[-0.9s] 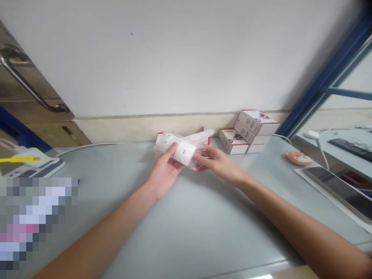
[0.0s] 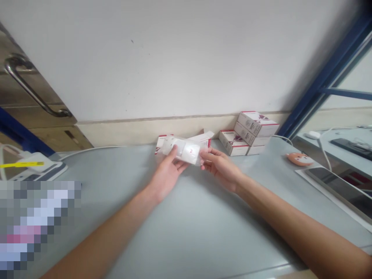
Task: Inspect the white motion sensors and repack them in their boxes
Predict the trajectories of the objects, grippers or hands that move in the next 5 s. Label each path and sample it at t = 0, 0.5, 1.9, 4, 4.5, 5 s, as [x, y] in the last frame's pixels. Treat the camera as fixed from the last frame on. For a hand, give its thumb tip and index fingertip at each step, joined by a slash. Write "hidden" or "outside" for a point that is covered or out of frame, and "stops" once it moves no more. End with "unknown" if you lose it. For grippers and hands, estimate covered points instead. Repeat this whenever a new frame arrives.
white motion sensor in clear plastic bag: [184, 150] [187, 148] [192, 149] [185, 159] [195, 145] [230, 122]
left hand: [181, 146]/[181, 138] [193, 159]/[177, 137] [184, 153]/[186, 134] unknown
right hand: [198, 152]/[203, 156] [206, 147]/[210, 147] [206, 152]/[209, 155] [195, 179]/[189, 146] [195, 166]/[190, 141] [223, 134]/[227, 118]

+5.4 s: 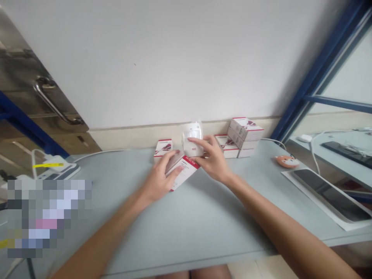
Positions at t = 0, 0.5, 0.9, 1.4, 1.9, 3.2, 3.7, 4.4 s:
white motion sensor in clear plastic bag: [192, 139] [182, 139] [185, 142] [184, 142] [187, 143] [179, 161] [184, 163] hidden
small white mounting piece: [204, 160] [204, 160] [204, 160] [204, 160] [204, 160] [204, 160] [203, 133] [182, 164]
left hand: [182, 169]/[179, 153] [176, 163]/[173, 153] [179, 166]/[177, 156] [178, 169]/[175, 156] [178, 170]/[175, 157] [181, 173]/[164, 158] [186, 175]/[168, 161] [187, 177]/[171, 165]
right hand: [192, 157]/[189, 140] [188, 160]/[180, 143] [191, 153]/[191, 135] [190, 154]/[197, 137] [191, 157]/[200, 126] [206, 156]/[204, 153] [206, 142]/[204, 139] [190, 164]/[184, 168]

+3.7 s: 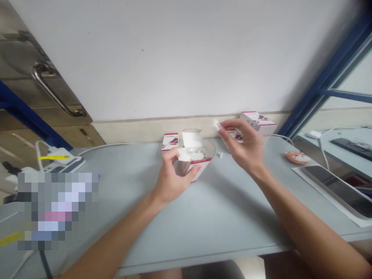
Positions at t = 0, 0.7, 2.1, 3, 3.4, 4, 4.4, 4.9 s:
red and white sensor box: [195, 165] [196, 163] [195, 162] [194, 164] [195, 163] [196, 162] [190, 151] [170, 139]
small white mounting piece: [217, 125] [195, 157] hidden hidden hidden hidden hidden hidden
small white mounting piece: [220, 155] hidden [196, 153] [190, 149] hidden hidden hidden hidden
left hand: [198, 168]/[181, 154] [199, 171]/[185, 158] [197, 167]/[183, 161] [193, 162]/[177, 150] [194, 164]/[187, 153] [191, 164]/[186, 153] [176, 149]/[170, 145] [157, 142]/[164, 142]
right hand: [220, 135]/[218, 131] [204, 157]/[197, 161] [204, 149]/[206, 151] [199, 154]/[195, 150] [201, 153]/[201, 142] [200, 160]/[198, 156] [192, 169]/[195, 143] [177, 150]/[164, 143]

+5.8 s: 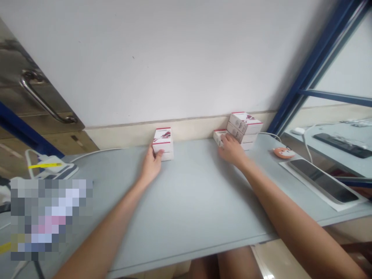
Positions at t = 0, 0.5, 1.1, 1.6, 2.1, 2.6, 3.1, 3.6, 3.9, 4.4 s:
red and white sensor box: [220, 138] [209, 147] [192, 160] [198, 156] [202, 171] [187, 161] [185, 156] [184, 155] [178, 148] [191, 159]
white motion sensor with antenna: hidden hidden hidden hidden hidden [188, 161] [185, 153] [201, 145] [219, 131] [221, 126]
clear plastic bag: hidden hidden hidden hidden hidden hidden [186, 152] [205, 142] [226, 129] [227, 126]
left hand: [163, 148]/[159, 143] [162, 150]/[153, 140] [192, 160]/[186, 150] [197, 171]/[189, 152] [196, 179]/[205, 174] [192, 171]/[181, 164] [182, 165]/[183, 161] [185, 163]/[178, 144] [180, 160]/[166, 142] [187, 163]/[185, 151]
right hand: [222, 147]/[221, 138] [208, 153]/[206, 142] [198, 143]/[188, 146] [203, 141]/[199, 151] [197, 157]/[189, 151] [197, 153]/[201, 157] [192, 153]/[189, 147] [211, 140]/[211, 140] [230, 130]/[234, 128] [225, 136]/[226, 128]

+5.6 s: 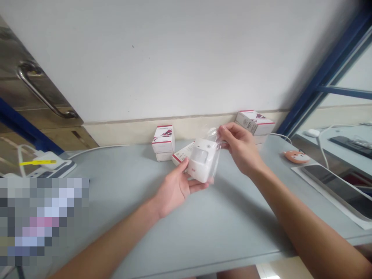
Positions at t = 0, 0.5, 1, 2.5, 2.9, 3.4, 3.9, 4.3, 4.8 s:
white motion sensor with antenna: [201, 160] [195, 179] [195, 180] [193, 180] [198, 186] [196, 189] [197, 186] [198, 187] [196, 181]
clear plastic bag: [212, 149] [215, 122] [199, 141] [203, 144] stops
left hand: [188, 156]/[201, 155] [202, 177]/[206, 175] [200, 179]/[206, 184] [185, 172]/[201, 183] [191, 175]/[205, 191] [190, 177]/[205, 193] [189, 178]/[208, 188] [190, 178]/[205, 185] [190, 172]/[205, 176]
right hand: [220, 127]/[219, 135] [232, 122]/[233, 126] [213, 138]/[214, 133] [216, 130]/[217, 142] [260, 105]/[251, 119] [292, 93]/[274, 110] [257, 109]/[261, 105] [257, 112]/[264, 106] [246, 119]/[253, 114]

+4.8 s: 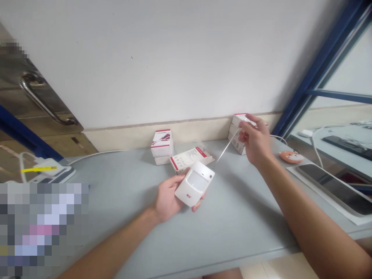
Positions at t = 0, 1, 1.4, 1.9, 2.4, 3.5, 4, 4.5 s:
white motion sensor with antenna: [195, 184] [183, 172] [180, 168] [171, 160] [173, 161] [183, 172] [185, 172] [181, 169]
clear plastic bag: [201, 148] hidden hidden [201, 146] [201, 137] [199, 140] [198, 140] [191, 143]
left hand: [188, 175]/[203, 178] [175, 167]/[193, 168] [173, 162]/[189, 164] [163, 156]/[178, 155] [166, 156]/[181, 155] [178, 161]/[191, 166] [180, 162]/[193, 164] [179, 160]/[185, 155]
right hand: [240, 122]/[247, 117] [197, 156]/[194, 153] [196, 157]/[191, 148] [204, 143]/[200, 146] [212, 137]/[210, 133] [216, 130]/[216, 131] [216, 132]/[217, 127] [191, 156]/[187, 156]

